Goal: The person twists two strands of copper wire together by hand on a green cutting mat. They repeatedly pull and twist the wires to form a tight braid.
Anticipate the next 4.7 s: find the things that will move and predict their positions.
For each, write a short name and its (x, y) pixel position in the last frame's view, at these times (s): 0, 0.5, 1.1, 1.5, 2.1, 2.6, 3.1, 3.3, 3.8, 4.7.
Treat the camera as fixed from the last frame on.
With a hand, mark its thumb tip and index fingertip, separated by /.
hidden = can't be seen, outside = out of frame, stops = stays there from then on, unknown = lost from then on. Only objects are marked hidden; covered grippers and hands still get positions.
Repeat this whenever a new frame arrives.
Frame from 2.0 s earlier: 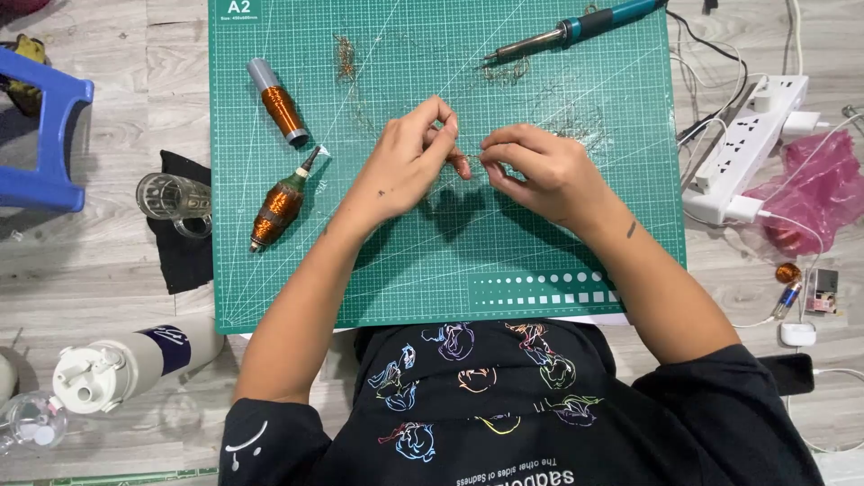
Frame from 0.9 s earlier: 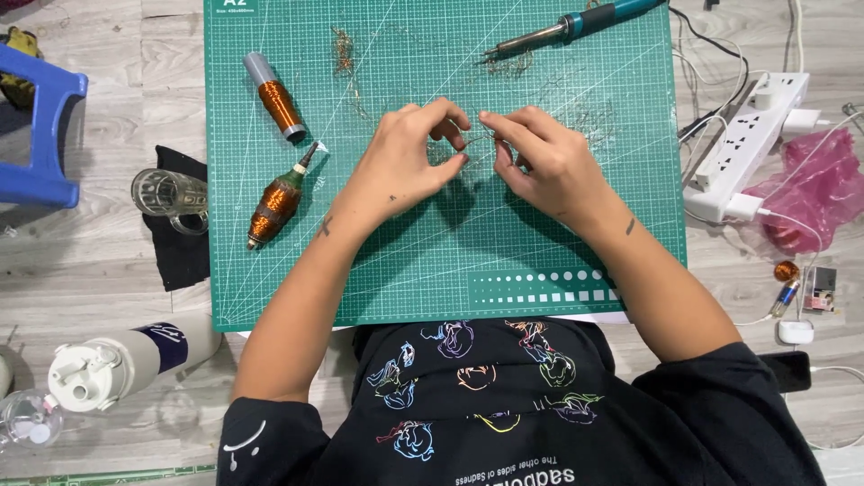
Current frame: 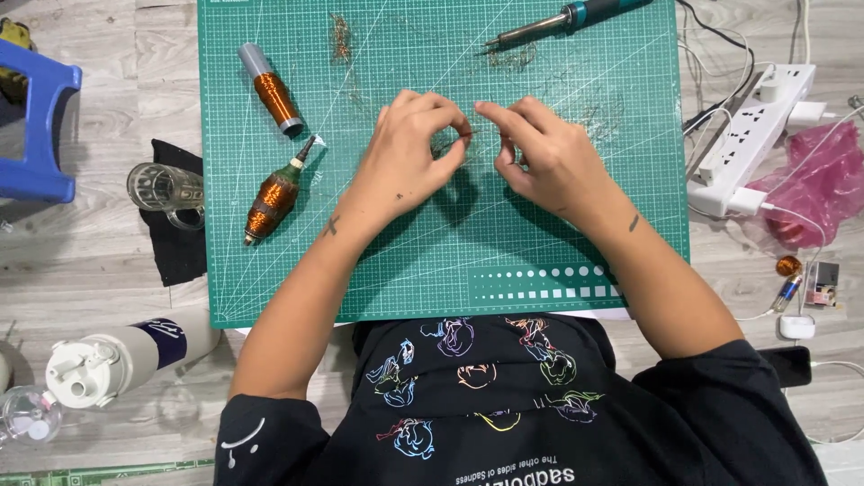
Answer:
tangled thin copper wire: (478, 140) (477, 140) (474, 142) (472, 143) (468, 144) (471, 147) (473, 160) (473, 146) (476, 146) (465, 145)
left hand: (461, 144)/(468, 140) (461, 138)/(472, 138) (453, 137)/(469, 138) (459, 145)/(461, 151) (456, 144)/(456, 153) (465, 134)/(467, 152) (469, 156)/(482, 162) (460, 134)/(460, 142) (459, 138)/(453, 154) (444, 107)/(441, 117)
right hand: (510, 139)/(479, 109) (512, 140)/(479, 115) (507, 136)/(481, 117) (508, 132)/(482, 121) (505, 134)/(476, 130) (497, 135)/(475, 131) (500, 135)/(476, 146) (505, 135)/(485, 131) (499, 139)/(487, 136) (493, 142)/(487, 142)

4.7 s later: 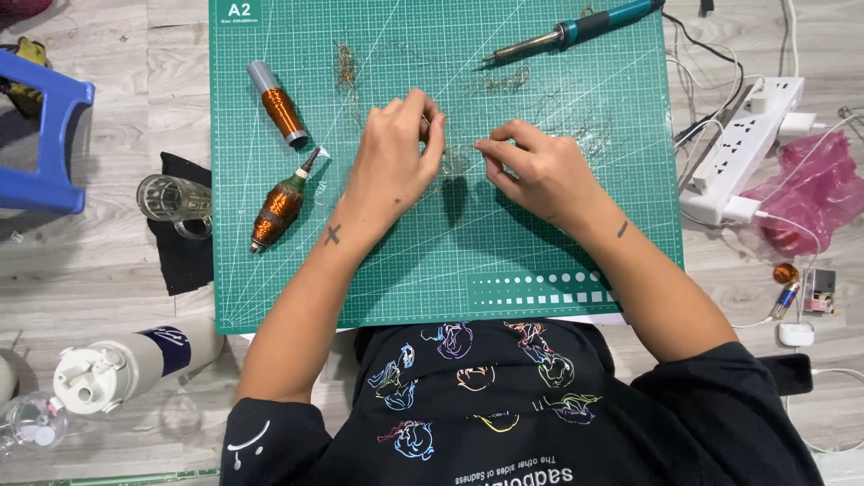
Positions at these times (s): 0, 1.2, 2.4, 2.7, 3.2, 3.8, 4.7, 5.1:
tangled thin copper wire: (462, 154) (465, 153) (460, 152) (461, 157) (481, 152) (477, 149) (482, 148) (483, 143)
left hand: (441, 119)/(439, 128) (447, 144)/(442, 144) (426, 93)/(424, 108) (437, 100)/(446, 107) (487, 146)/(490, 140) (470, 142)/(475, 139) (470, 152)/(472, 151) (468, 150)/(476, 149)
right hand: (489, 151)/(483, 151) (488, 149)/(489, 145) (493, 155)/(495, 153) (501, 159)/(493, 121) (472, 160)/(470, 132) (481, 139)/(486, 149) (491, 133)/(493, 139) (492, 130)/(500, 138)

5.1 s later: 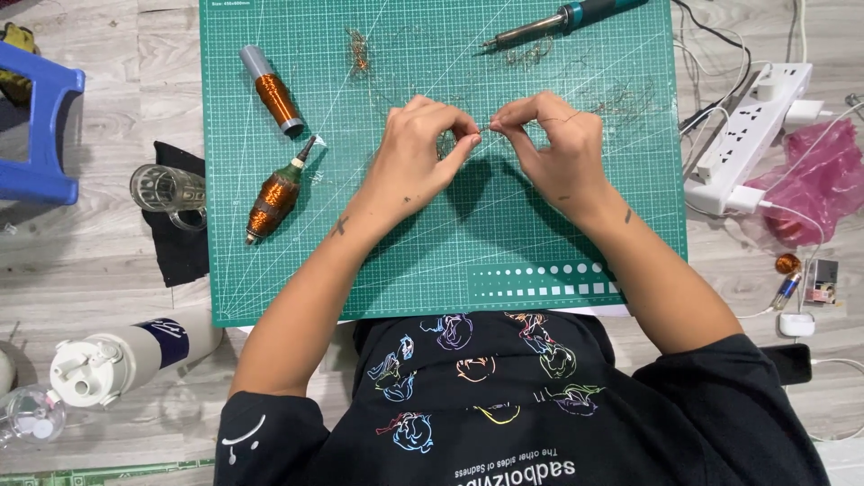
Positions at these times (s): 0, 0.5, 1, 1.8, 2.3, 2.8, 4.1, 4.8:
tangled thin copper wire: (485, 132) (484, 125) (486, 123) (478, 137) (471, 138) (462, 139) (458, 145) (457, 148)
left hand: (468, 139)/(476, 138) (473, 133)/(465, 133) (479, 127)/(469, 125) (470, 134)/(478, 135) (458, 122)/(464, 106) (433, 94)/(433, 95) (407, 64)/(419, 74) (450, 90)/(463, 95)
right hand: (494, 118)/(502, 127) (496, 116)/(502, 121) (491, 120)/(504, 124) (486, 130)/(488, 144) (484, 138)/(497, 143) (482, 146)/(494, 147) (479, 160)/(488, 156) (471, 156)/(487, 140)

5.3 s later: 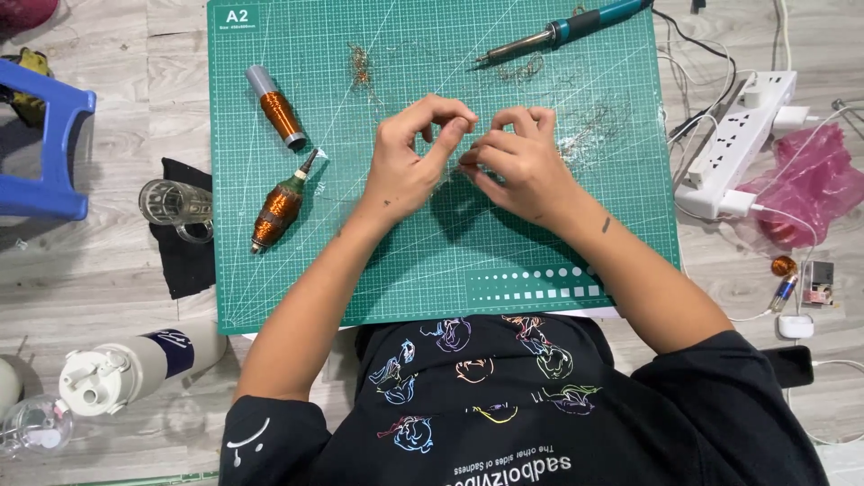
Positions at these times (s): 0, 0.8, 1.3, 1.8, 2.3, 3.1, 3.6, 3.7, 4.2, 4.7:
tangled thin copper wire: (462, 162) (479, 145) (477, 145) (479, 146) (478, 146) (499, 152) (494, 148) (494, 149) (495, 127) (472, 127)
left hand: (466, 117)/(476, 120) (469, 152)/(474, 139) (475, 149)/(482, 149) (472, 150)/(478, 150) (468, 148)/(474, 150) (466, 146)/(470, 152) (465, 142)/(464, 149) (465, 141)/(467, 148) (473, 130)/(473, 134) (468, 127)/(468, 125)
right hand: (462, 161)/(465, 161) (479, 137)/(482, 137) (478, 138)/(481, 142) (482, 144)/(485, 146) (480, 147)/(485, 147) (558, 106)/(555, 39) (655, 158)/(639, 67) (699, 174)/(702, 71) (580, 43)/(570, 18) (490, 139)/(465, 113)

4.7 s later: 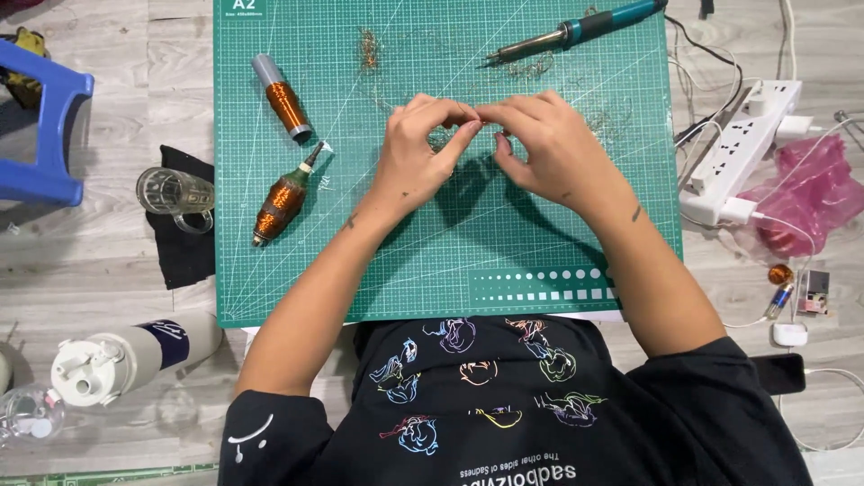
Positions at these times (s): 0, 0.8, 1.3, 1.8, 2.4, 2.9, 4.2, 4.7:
tangled thin copper wire: (482, 127) (479, 125) (480, 124) (480, 127) (468, 134) (459, 135) (453, 143) (455, 148)
left hand: (478, 127)/(478, 124) (466, 112)/(472, 110) (469, 122)/(474, 122) (473, 131)/(475, 126) (458, 125)/(468, 117) (424, 104)/(449, 83) (190, 137)/(136, 95) (52, 164)/(52, 161)
right hand: (499, 139)/(475, 112) (490, 123)/(491, 117) (487, 123)/(490, 122) (490, 124)/(477, 111) (492, 133)/(479, 134) (484, 133)/(479, 130) (507, 138)/(494, 141) (510, 141)/(499, 144)

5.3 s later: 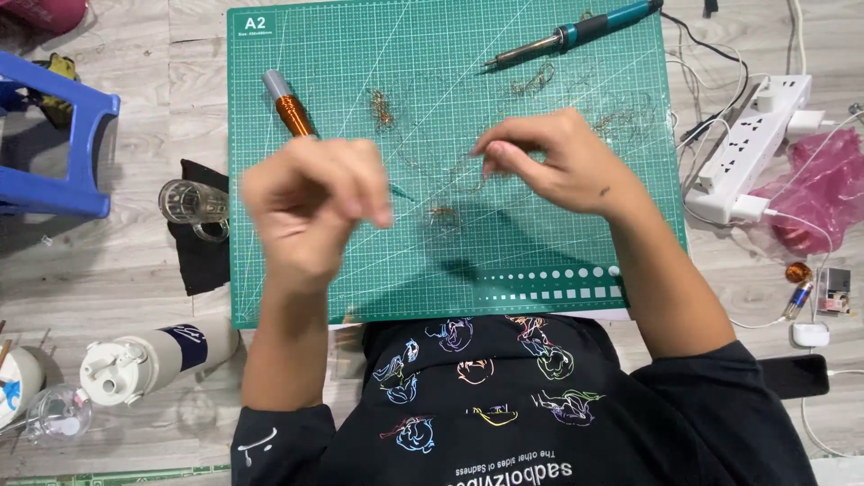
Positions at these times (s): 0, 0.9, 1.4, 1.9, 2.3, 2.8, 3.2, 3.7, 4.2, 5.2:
tangled thin copper wire: (448, 196) (451, 190) (430, 201) (437, 202) (433, 196) (439, 198) (438, 201) (439, 201) (444, 199) (445, 196)
left hand: (359, 189)/(357, 214) (526, 271)/(528, 277) (415, 245)/(407, 219) (410, 219)/(415, 220) (406, 209)/(416, 203) (417, 212)/(426, 208) (418, 218)/(427, 214) (420, 216)/(429, 212) (422, 214)/(431, 212) (439, 216)/(438, 212)
right hand: (490, 150)/(474, 157) (450, 251)/(453, 253) (447, 210)/(443, 198) (459, 224)/(460, 215) (463, 214)/(460, 217) (459, 211)/(466, 212) (455, 217)/(454, 201) (459, 211)/(458, 205) (461, 211)/(460, 201) (469, 197)/(461, 191)

